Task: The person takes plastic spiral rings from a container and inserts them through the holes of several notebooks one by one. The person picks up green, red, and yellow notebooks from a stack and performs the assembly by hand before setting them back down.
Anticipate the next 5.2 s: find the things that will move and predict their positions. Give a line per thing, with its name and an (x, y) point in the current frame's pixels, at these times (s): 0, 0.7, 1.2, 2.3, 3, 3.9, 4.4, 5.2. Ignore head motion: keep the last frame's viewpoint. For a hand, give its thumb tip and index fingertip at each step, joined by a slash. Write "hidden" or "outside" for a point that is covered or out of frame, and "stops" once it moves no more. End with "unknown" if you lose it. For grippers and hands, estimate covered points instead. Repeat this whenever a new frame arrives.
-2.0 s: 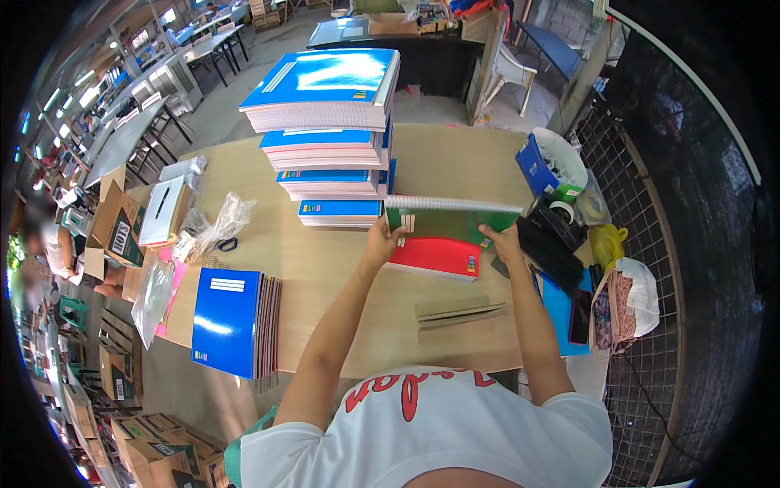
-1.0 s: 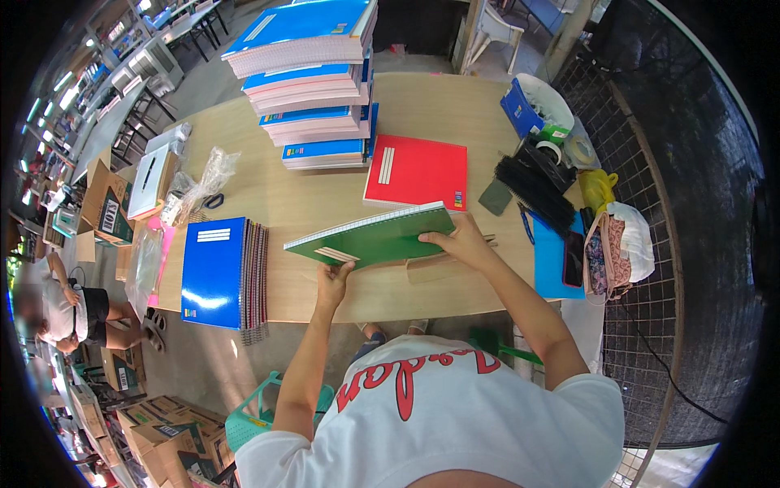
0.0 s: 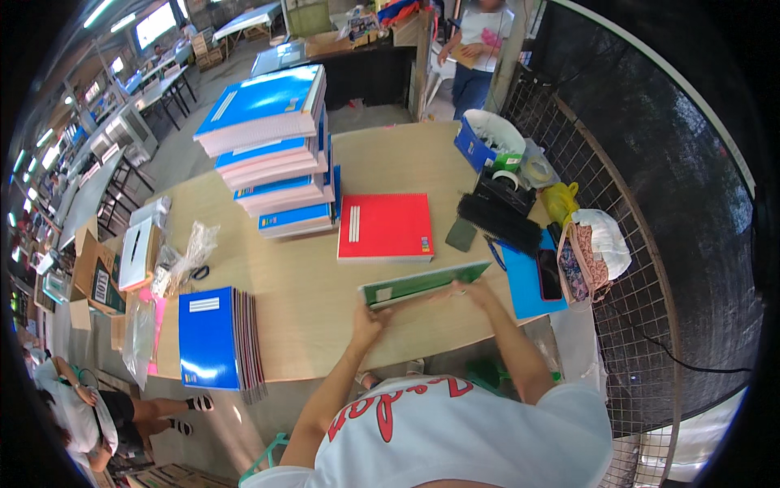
green notebook: (422, 285) (362, 289) (373, 287) (375, 303) (369, 293) stops
black spiral coil: hidden hidden hidden (497, 281) (464, 289) (473, 293) (455, 295) (468, 311)
dark green rubber pad: (461, 235) (461, 235) (461, 235) (461, 235) (461, 235) (461, 235) (461, 235) (467, 252)
left hand: (388, 312)/(378, 291) (405, 291)/(413, 267) (436, 278)/(426, 271) (419, 319)/(432, 312) (430, 291)/(432, 284) (428, 291)/(431, 282) (435, 299)/(435, 289) (438, 302)/(433, 298)
right hand: (452, 288)/(453, 275) (433, 291)/(425, 280) (498, 216)/(501, 208) (455, 305)/(447, 298) (452, 295)/(446, 288) (441, 291)/(443, 281) (455, 267)/(455, 254) (462, 269)/(465, 252)

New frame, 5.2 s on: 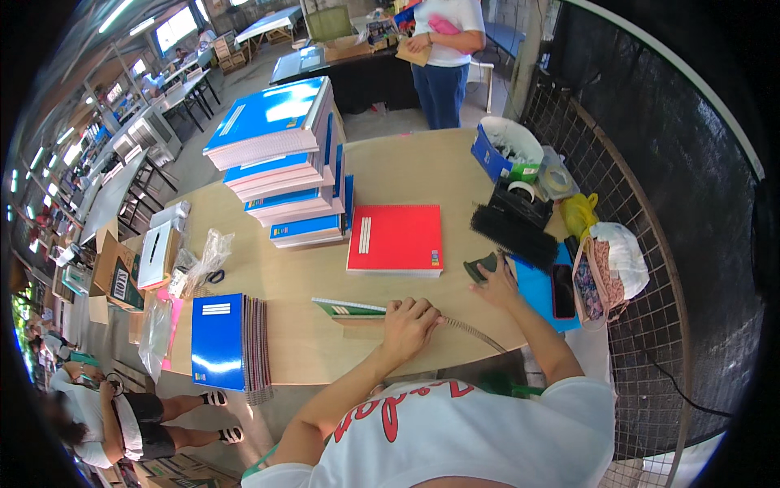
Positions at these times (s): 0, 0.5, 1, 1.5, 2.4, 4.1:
black spiral coil: (470, 331) (464, 312) (461, 311) (447, 316) (426, 311) (403, 299)
dark green rubber pad: (480, 266) (451, 295) (449, 296) (431, 297) (411, 286) (373, 272)
left hand: (441, 320)/(436, 316) (423, 315)/(416, 307) (421, 317)/(410, 287) (393, 316)/(380, 305) (362, 299)/(324, 286) (333, 299)/(327, 290)
right hand: (474, 283)/(478, 266) (462, 298)/(454, 296) (459, 289)/(445, 287) (439, 301)/(440, 297) (423, 268)/(404, 274) (384, 263)/(372, 267)

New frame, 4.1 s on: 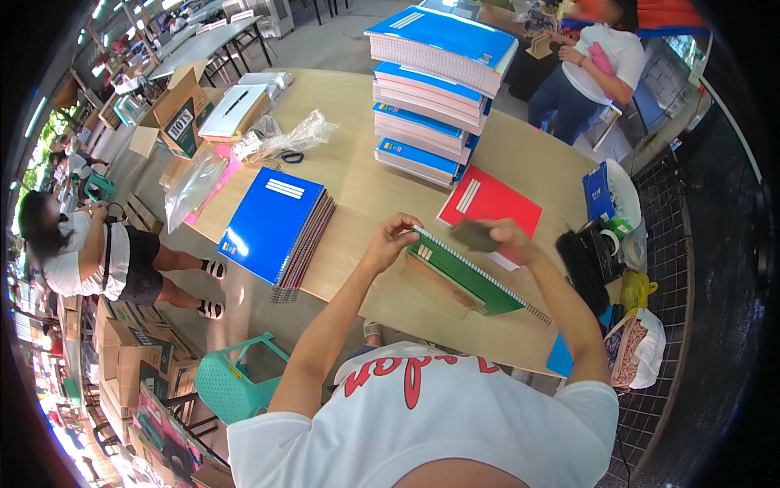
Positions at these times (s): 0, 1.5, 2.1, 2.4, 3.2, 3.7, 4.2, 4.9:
green notebook: (466, 273) (464, 276) (465, 274) (464, 274) (402, 198) (271, 222) stops
black spiral coil: (485, 276) (477, 270) (480, 266) (479, 265) (302, 225) (234, 209) (240, 204) (240, 204)
dark green rubber pad: (475, 235) (489, 275) stops
blue-handled pliers: hidden (572, 265) (430, 207) (429, 202) (599, 275) (526, 304) (525, 312) (525, 312)
left hand: (419, 240)/(418, 228) (424, 235)/(419, 227) (430, 235)/(429, 219) (429, 238)/(427, 216) (352, 179)/(366, 163) (233, 211)/(234, 203) (290, 185)/(282, 169) (449, 220)/(449, 208)
right hand: (495, 234)/(475, 230) (562, 271)/(575, 263) (444, 220)/(434, 210) (439, 224)/(434, 216) (593, 275)/(601, 267) (522, 308)/(535, 298) (489, 305)/(514, 284) (526, 243)/(530, 245)

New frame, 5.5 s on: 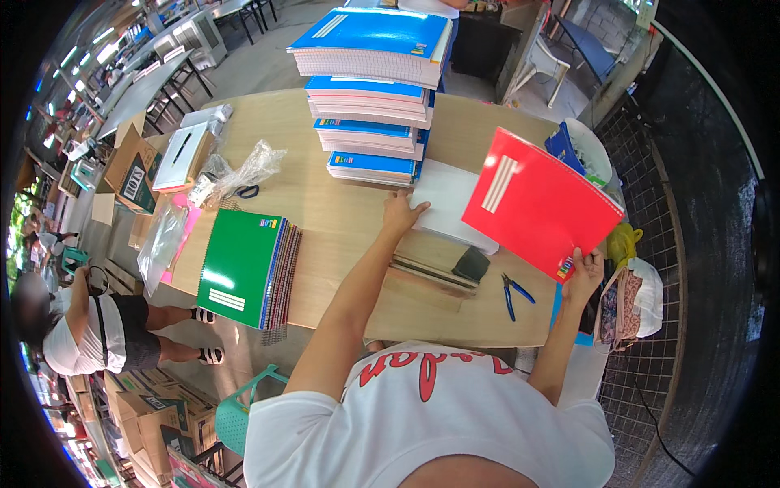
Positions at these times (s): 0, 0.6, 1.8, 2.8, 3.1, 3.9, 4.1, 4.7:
red notebook: (540, 205) (562, 246) (494, 219) (431, 272) (437, 274) (453, 278) (461, 280) (459, 295)
left hand: (427, 204)/(409, 191) (411, 206)/(407, 200) (416, 229)/(425, 198) (380, 278)/(381, 250) (393, 285)/(379, 252) (488, 284)/(487, 267) (488, 286)/(489, 269) (469, 309)/(477, 306)
right hand: (574, 252)/(583, 246) (584, 295)/(593, 292) (520, 247)/(520, 221) (452, 292)/(463, 272) (450, 292)/(460, 274) (555, 249)/(558, 242) (570, 241)/(574, 233) (515, 302)/(508, 291)

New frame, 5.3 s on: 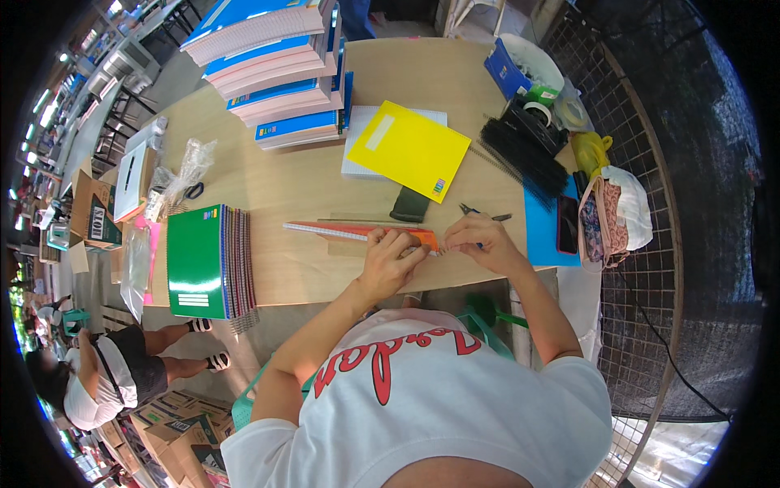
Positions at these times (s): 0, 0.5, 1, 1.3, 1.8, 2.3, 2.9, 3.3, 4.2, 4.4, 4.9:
red notebook: (356, 232) (349, 224) (351, 222) (348, 223) (350, 225) (347, 225) (348, 221) (346, 222) (383, 217) stops
black spiral coil: (469, 246) (467, 235) (454, 223) (459, 226) (470, 247) (474, 240) (470, 233) (452, 230) (412, 208) (404, 209) (395, 208)
dark green rubber pad: (409, 205) (409, 205) (409, 205) (409, 205) (407, 202) (430, 187) (439, 212) (423, 214) (382, 189) (363, 189) (334, 198)
yellow notebook cover: (408, 150) (408, 150) (408, 150) (406, 150) (391, 126) stops
left hand: (415, 259)/(428, 249) (422, 243)/(427, 235) (421, 228)/(427, 219) (433, 237)/(433, 225) (434, 244)/(431, 234) (413, 231)/(409, 221) (414, 231)/(408, 199) (412, 232)/(404, 193) (362, 219)/(326, 205) (361, 220)/(325, 205) (356, 219)/(311, 197)
right hand: (456, 247)/(450, 243) (455, 243)/(452, 236) (443, 230)/(442, 217) (441, 204)/(436, 179) (410, 205)/(402, 184) (436, 209)/(421, 197) (454, 210)/(439, 201) (448, 214)/(426, 204) (402, 204)/(388, 187) (396, 198)/(372, 188) (363, 182)/(346, 182)

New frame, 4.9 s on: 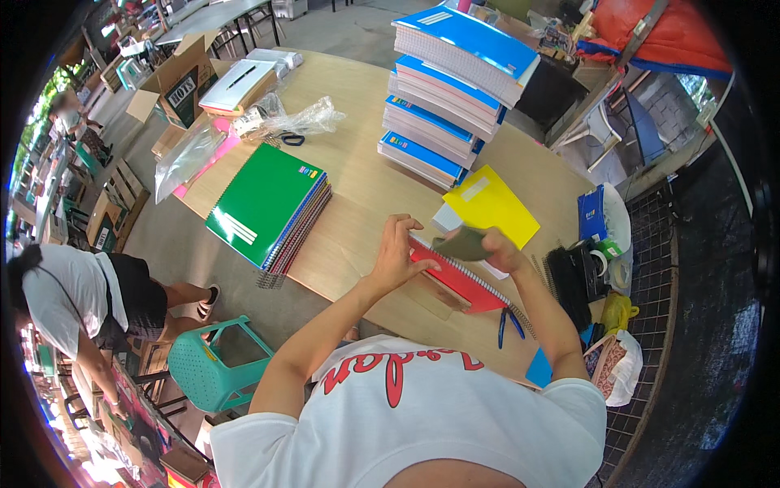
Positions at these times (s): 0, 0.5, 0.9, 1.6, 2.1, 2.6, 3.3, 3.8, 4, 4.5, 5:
red notebook: (461, 278) (443, 273) (443, 270) (450, 275) (450, 275) (451, 274) (453, 272) (440, 249) (415, 185) (279, 200) (274, 203)
black spiral coil: (475, 277) (453, 275) (455, 269) (465, 270) (464, 269) (467, 268) (463, 264) (473, 235) (482, 223) (309, 232) (300, 237)
dark green rubber pad: (462, 244) (434, 241) (416, 227) hidden hidden hidden hidden hidden hidden hidden hidden
blue-handled pliers: (508, 323) (508, 323) (508, 323) (540, 320) (405, 219) (417, 227) (514, 321) stops
left hand: (437, 265)/(418, 224) (403, 242)/(396, 219) (403, 235)/(395, 218) (411, 236)/(409, 222) (412, 235)/(409, 210) (414, 237)/(406, 207) (413, 237)/(406, 205) (405, 233)/(370, 196) (335, 230)/(331, 208) (232, 207)/(228, 190) (225, 211)/(226, 193)
right hand: (469, 243)/(453, 233) (443, 251)/(434, 237) (428, 239)/(422, 228) (532, 311)/(545, 302) (432, 221)/(422, 213) (429, 234)/(430, 226) (514, 311)/(527, 303) (454, 247)/(458, 219) (462, 194)/(474, 170) (319, 198)/(339, 183) (317, 197)/(340, 183)

